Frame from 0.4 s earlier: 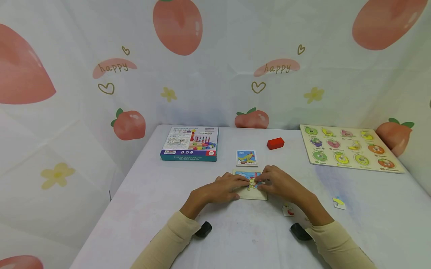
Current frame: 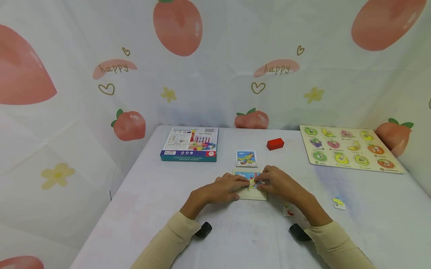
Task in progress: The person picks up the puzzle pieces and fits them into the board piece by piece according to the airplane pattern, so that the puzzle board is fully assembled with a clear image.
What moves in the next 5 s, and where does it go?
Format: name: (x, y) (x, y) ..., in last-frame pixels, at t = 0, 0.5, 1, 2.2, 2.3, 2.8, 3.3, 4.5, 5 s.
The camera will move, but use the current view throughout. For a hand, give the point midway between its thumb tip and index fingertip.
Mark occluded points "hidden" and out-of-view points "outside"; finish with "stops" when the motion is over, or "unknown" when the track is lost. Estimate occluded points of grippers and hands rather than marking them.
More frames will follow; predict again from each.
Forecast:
white puzzle piece with red marking: (289, 211) (289, 211) (289, 211) (283, 208) (278, 205) (253, 193) (242, 192) (240, 191) (239, 191)
right hand: (255, 187) (259, 185) (264, 190) (282, 213) (278, 211) (254, 198) (244, 195) (239, 195) (239, 194)

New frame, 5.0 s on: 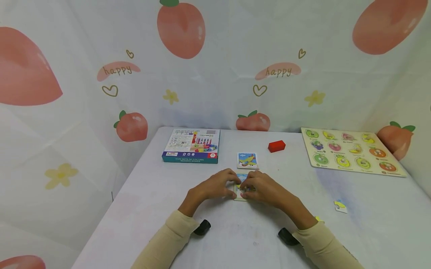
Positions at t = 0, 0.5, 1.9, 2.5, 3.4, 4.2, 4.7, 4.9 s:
red, yellow and white puzzle piece: (319, 219) (319, 219) (313, 221) (315, 221) (310, 218) (265, 196) (252, 193) (250, 193)
right hand: (240, 196) (242, 194) (313, 221) (319, 227) (314, 224) (268, 200) (254, 197) (252, 197)

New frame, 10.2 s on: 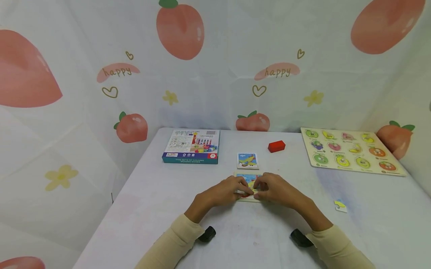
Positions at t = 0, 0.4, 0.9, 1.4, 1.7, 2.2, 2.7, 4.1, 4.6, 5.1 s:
white puzzle piece with yellow wing: (341, 206) (341, 206) (341, 205) (340, 205) (340, 205) (339, 205) (321, 198) (260, 193) stops
right hand: (253, 195) (284, 189) (328, 200) (342, 207) (342, 209) (342, 209) (323, 203) (261, 197) stops

